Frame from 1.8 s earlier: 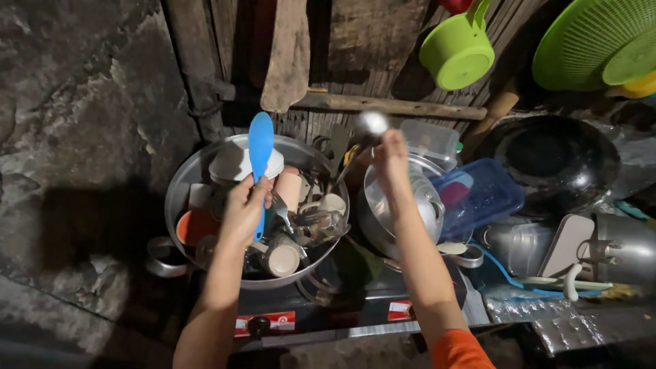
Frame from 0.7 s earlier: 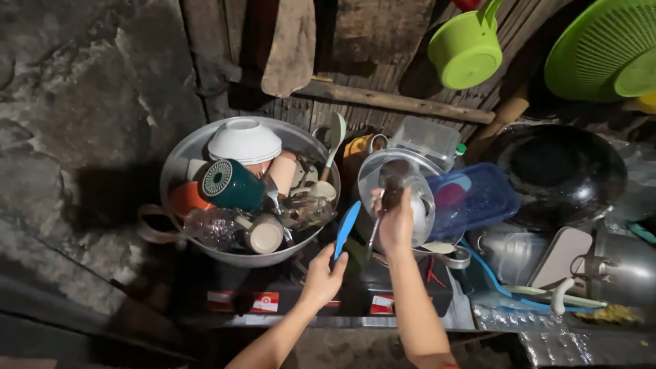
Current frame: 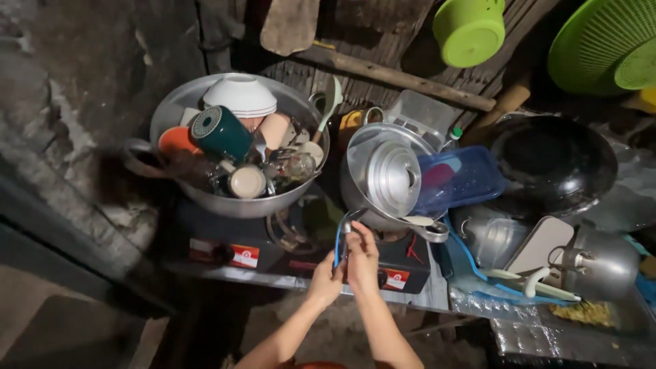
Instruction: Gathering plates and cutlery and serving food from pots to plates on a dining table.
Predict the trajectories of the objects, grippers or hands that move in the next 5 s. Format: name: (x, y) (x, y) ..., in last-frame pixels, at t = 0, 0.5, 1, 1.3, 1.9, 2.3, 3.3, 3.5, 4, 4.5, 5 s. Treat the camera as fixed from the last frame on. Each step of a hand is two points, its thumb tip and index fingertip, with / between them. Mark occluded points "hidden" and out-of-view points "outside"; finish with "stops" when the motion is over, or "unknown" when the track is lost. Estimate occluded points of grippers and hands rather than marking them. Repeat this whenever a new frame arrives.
blue plastic rice paddle: (338, 242) (268, 260) (221, 283) (258, 254) (325, 190) (302, 72) (332, 143) (303, 189) (52, 361) outside outside
metal ladle: (351, 221) (276, 239) (235, 261) (275, 240) (334, 170) (301, 84) (331, 108) (331, 108) hidden hidden hidden
cream plastic rice paddle: (418, 220) (418, 220) (418, 220) (430, 213) (458, 197) (415, 204) (358, 209) (322, 214) (44, 352) outside outside
left hand: (339, 265)/(340, 245) (277, 286)/(278, 271) (228, 305)/(233, 300) (264, 279)/(270, 275) (341, 205)/(339, 202) (320, 107)/(308, 111) (332, 144)/(337, 139) (299, 196)/(305, 189) outside/(102, 360) outside outside
right hand: (350, 236)/(353, 223) (282, 263)/(285, 246) (297, 244)/(294, 239) (406, 219)/(408, 206) (487, 190)/(487, 188) (447, 196)/(448, 193) (380, 191)/(381, 187) (341, 199)/(341, 195) (47, 319)/(52, 307) outside outside

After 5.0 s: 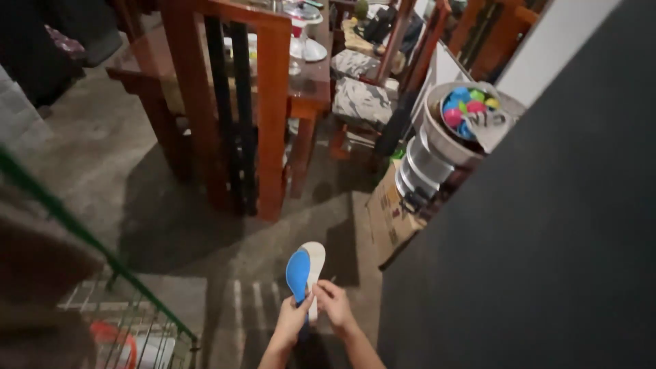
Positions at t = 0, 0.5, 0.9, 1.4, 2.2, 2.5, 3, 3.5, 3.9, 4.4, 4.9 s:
blue plastic rice paddle: (298, 277) (324, 230) (317, 187) (320, 117) (323, 62) (316, 46) (306, 36) (299, 13) outside outside outside
cream plastic rice paddle: (315, 264) (347, 203) (334, 161) (334, 89) (333, 35) (323, 23) (310, 7) outside outside outside outside
large aluminum pot lid: (309, 49) (309, 49) (309, 49) (309, 49) (309, 49) (309, 49) (301, 49) (319, 29) outside outside outside
left hand: (312, 294)/(316, 295) (343, 242)/(349, 249) (336, 195)/(341, 196) (335, 123)/(340, 127) (334, 64)/(337, 66) (325, 48)/(328, 52) (313, 36)/(315, 39) (308, 13)/(308, 16) outside outside outside
right hand: (315, 287)/(310, 286) (351, 231)/(346, 232) (361, 183)/(364, 194) (359, 125)/(355, 122) (339, 55)/(335, 58) (324, 41)/(321, 45) (302, 39)/(299, 36) (310, 14)/(307, 15) outside outside outside

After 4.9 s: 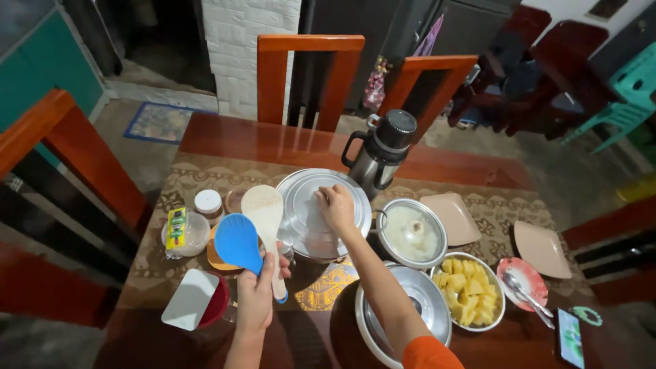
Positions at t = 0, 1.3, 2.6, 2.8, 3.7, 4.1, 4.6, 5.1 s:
blue plastic rice paddle: (240, 246) (200, 195) (228, 204) (263, 209) (352, 239) (363, 248) (376, 262) (388, 259)
cream plastic rice paddle: (264, 215) (224, 170) (251, 183) (290, 190) (380, 231) (393, 242) (410, 249) (426, 244)
black and steel thermos jug: (382, 154) (331, 126) (252, 128) (244, 137) stops
left hand: (270, 257)/(280, 247) (225, 205)/(238, 199) (254, 217)/(263, 212) (287, 225)/(298, 220) (373, 256)/(380, 256) (384, 265)/(388, 265) (411, 277)/(411, 275) (429, 272)/(425, 269)
right hand: (320, 193)/(320, 188) (293, 140)/(298, 143) (256, 173)/(256, 159) (318, 180)/(311, 170) (421, 231)/(428, 222) (443, 240)/(445, 243) (441, 230)/(436, 235) (450, 248)/(441, 249)

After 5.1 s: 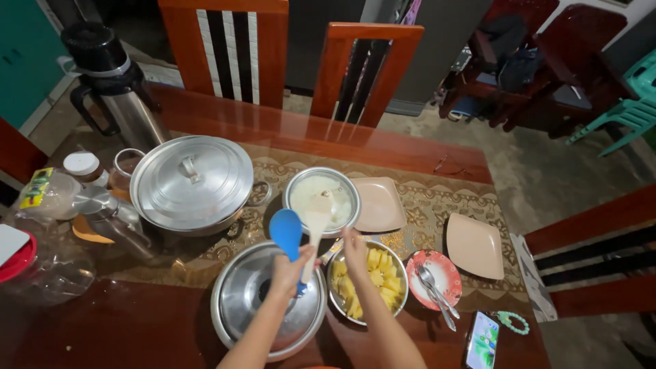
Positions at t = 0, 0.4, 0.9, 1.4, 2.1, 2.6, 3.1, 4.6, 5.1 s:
blue plastic rice paddle: (288, 235) (299, 240) (260, 259) (255, 265) (290, 237) stops
cream plastic rice paddle: (317, 219) (358, 226) (333, 238) (335, 242) (388, 216) (378, 212) (386, 213) (375, 219) (367, 215)
glass lid with white knob: (323, 199) (323, 199) (323, 199) (323, 199) (323, 199) (327, 192) (332, 162) (315, 163) (300, 169)
left hand: (312, 249)/(313, 247) (309, 260)/(305, 269) (270, 278)/(259, 281) (264, 282)/(246, 266) (340, 199)/(331, 180) (333, 189)/(331, 183) (324, 155)/(320, 152) (309, 152)/(304, 152) (293, 153)/(289, 157)
right hand: (347, 226)/(342, 228) (349, 242)/(340, 244) (331, 253)/(327, 259) (332, 259)/(329, 258) (386, 234)/(380, 237) (379, 232)/(374, 231) (383, 234)/(379, 231) (372, 240)/(370, 237) (366, 235)/(364, 232)

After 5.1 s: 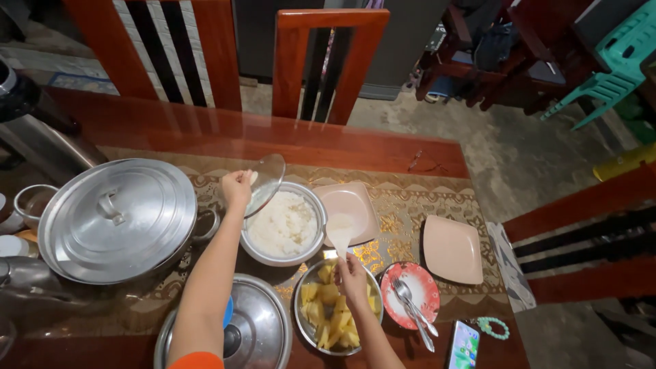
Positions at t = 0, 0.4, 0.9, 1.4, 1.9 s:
cream plastic rice paddle: (339, 234) (337, 233) (324, 213) (305, 218) (297, 227)
glass lid with white knob: (261, 184) (260, 193) (256, 199) stops
left hand: (251, 169)/(247, 174) (249, 180)/(246, 186) (244, 187)/(242, 190) (240, 192)/(239, 195) (241, 197)/(236, 194)
right hand: (340, 258)/(338, 253) (338, 256)/(335, 250) (340, 229)/(339, 215) (319, 204)/(318, 204) (310, 210)/(310, 207)

